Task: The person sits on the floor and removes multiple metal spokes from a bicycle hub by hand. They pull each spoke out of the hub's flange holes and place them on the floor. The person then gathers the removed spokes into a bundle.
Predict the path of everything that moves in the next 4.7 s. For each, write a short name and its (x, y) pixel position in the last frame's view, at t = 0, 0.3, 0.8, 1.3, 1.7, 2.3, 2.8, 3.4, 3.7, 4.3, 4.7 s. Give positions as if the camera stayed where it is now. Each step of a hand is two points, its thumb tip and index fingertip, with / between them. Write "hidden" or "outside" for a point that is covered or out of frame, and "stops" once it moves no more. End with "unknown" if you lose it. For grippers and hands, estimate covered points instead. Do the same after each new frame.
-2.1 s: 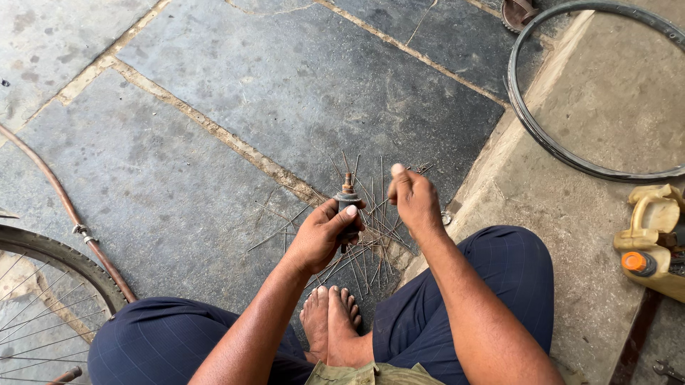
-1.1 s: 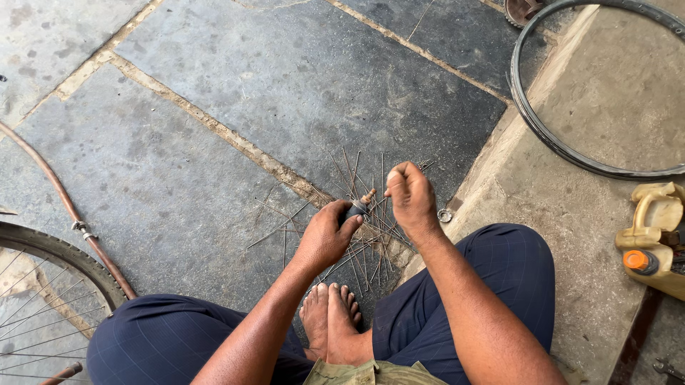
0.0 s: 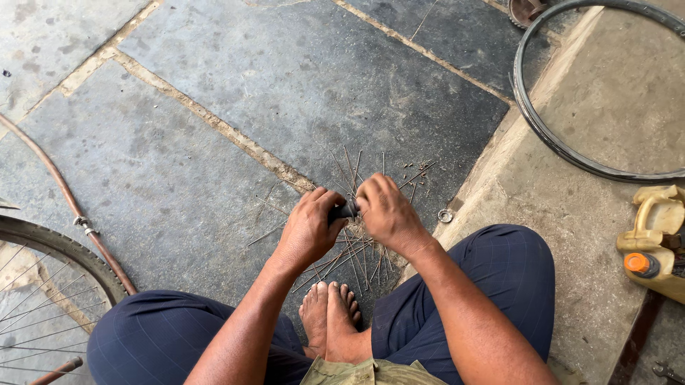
metal bicycle hub: (338, 212) (334, 208) (334, 200) (336, 203) (337, 203) (323, 192) (330, 198) (338, 207) (340, 207) (332, 199) (338, 199)
left hand: (347, 221)/(341, 205) (343, 213)/(340, 202) (334, 205)/(334, 193) (333, 210)/(333, 201) (339, 207)/(334, 198) (329, 202)/(315, 190) (331, 200)/(324, 191) (343, 214)/(330, 209) (336, 209)/(336, 199) (331, 204)/(325, 194) (338, 205)/(328, 198)
right hand: (360, 195)/(364, 195) (391, 177)/(394, 180) (353, 205)/(353, 188) (355, 199)/(356, 198) (370, 186)/(370, 190) (395, 183)/(398, 185) (378, 176)/(377, 176) (357, 205)/(359, 203) (365, 199)/(367, 199) (361, 194)/(365, 182) (358, 198)/(362, 194)

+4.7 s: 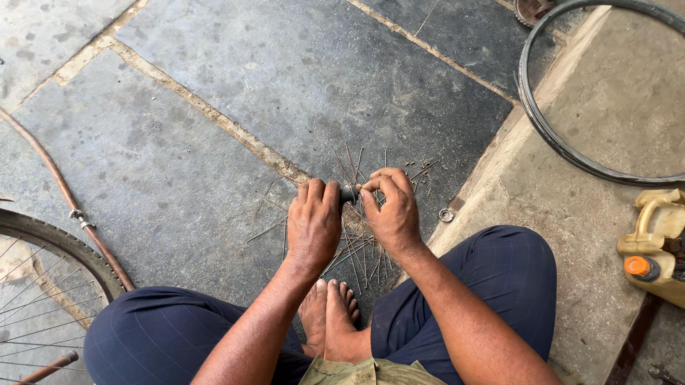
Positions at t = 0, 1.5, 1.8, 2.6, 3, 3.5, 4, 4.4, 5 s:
metal bicycle hub: (342, 195) (345, 201) (337, 197) (341, 196) (333, 191) (330, 190) (454, 169) (585, 278) (655, 312)
left hand: (342, 200)/(333, 193) (354, 210)/(338, 200) (349, 204)/(333, 197) (344, 202)/(335, 191) (341, 199)/(329, 186) (342, 198)/(328, 187) (331, 202)/(328, 189) (328, 216)/(322, 205) (276, 240)/(257, 237)
right hand: (363, 194)/(368, 189) (364, 192)/(370, 197) (384, 175)/(389, 179) (358, 190)/(359, 184) (375, 183)/(379, 183) (403, 168)/(409, 158) (438, 175)/(463, 157) (597, 279)/(592, 269) (499, 180)/(508, 168)

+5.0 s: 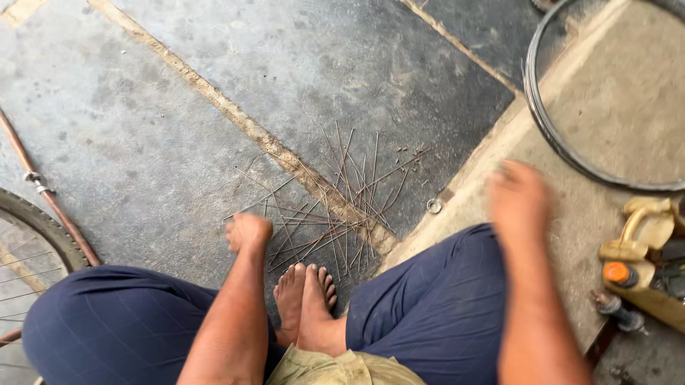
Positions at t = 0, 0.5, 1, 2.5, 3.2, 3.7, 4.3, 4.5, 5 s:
bundle of metal spokes: (337, 214) (337, 214) (328, 195) (301, 190) (302, 193) (305, 156) (295, 150) (272, 139) (265, 132)
left hand: (258, 220)/(237, 216) (245, 210)/(245, 222) (256, 215)/(253, 219) (296, 189)/(295, 177) (298, 205)/(295, 199) (298, 165)/(296, 164) (304, 146)/(312, 156) (290, 137)/(292, 149) (287, 134)/(290, 145)
right hand: (495, 178)/(505, 166) (394, 184)/(403, 193) (354, 183)/(362, 183) (308, 191)/(323, 172) (312, 200)/(324, 196) (302, 158)/(303, 155) (337, 158)/(338, 145) (393, 204)/(402, 204) (343, 186)/(347, 184)

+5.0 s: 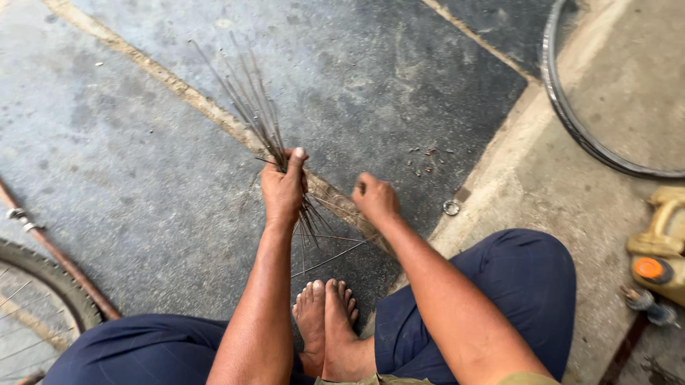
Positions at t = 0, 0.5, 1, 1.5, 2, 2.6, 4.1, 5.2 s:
bundle of metal spokes: (285, 167) (287, 168) (270, 164) (250, 161) (248, 165) (239, 164) (234, 192) (236, 189)
left hand: (301, 151)/(304, 161) (304, 153)/(305, 160) (285, 146)/(291, 156) (265, 143)/(270, 152) (261, 144)/(267, 153) (251, 146)/(258, 152) (200, 186)/(221, 179) (199, 172)/(221, 170)
right hand: (358, 192)/(362, 189) (329, 214)/(336, 209) (337, 212)/(337, 205) (344, 243)/(342, 232) (348, 225)/(347, 213) (345, 224)/(347, 213) (273, 217)/(284, 205) (404, 186)/(405, 192)

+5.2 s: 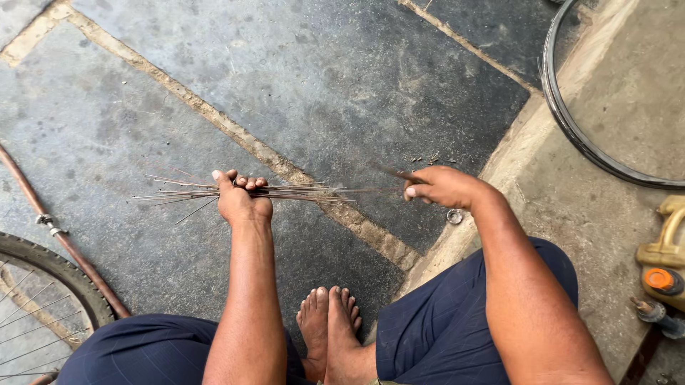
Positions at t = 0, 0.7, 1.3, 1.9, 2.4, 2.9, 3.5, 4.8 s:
bundle of metal spokes: (246, 192) (296, 206) (326, 207) (380, 178) (358, 189) (346, 181) (325, 185) (356, 194)
left hand: (212, 175)/(232, 174) (303, 181)/(306, 188) (333, 182)/(338, 191) (390, 186)/(393, 171) (371, 189)/(358, 171) (368, 167)/(360, 187) (346, 168)/(342, 182) (387, 178)/(371, 189)
right hand: (408, 191)/(409, 197) (366, 194)/(376, 196) (337, 208)/(344, 194) (366, 183)/(366, 167) (340, 203)/(346, 156) (401, 141)/(389, 134) (381, 160)/(383, 151) (356, 188)/(357, 188)

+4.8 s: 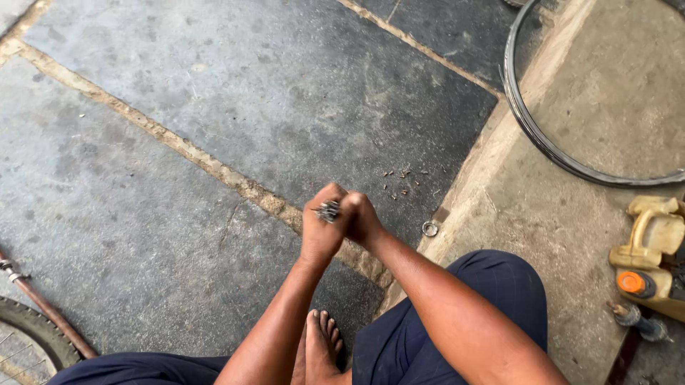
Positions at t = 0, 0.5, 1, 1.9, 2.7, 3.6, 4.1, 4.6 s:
bundle of metal spokes: (331, 213) (328, 222) (322, 220) (314, 283) (316, 266) (313, 273) (328, 275) (325, 273)
left hand: (357, 197)/(343, 209) (350, 201)/(347, 212) (326, 206)/(337, 211) (314, 264)/(337, 272) (322, 258)/(331, 251) (320, 263)/(324, 262) (350, 273)/(351, 275) (349, 273)/(347, 274)
right hand: (332, 205)/(334, 204) (340, 219)/(337, 216) (314, 244)/(315, 235) (340, 241)/(344, 229) (334, 222)/(331, 219) (399, 170)/(397, 170) (357, 187)/(361, 193) (348, 188)/(350, 193)

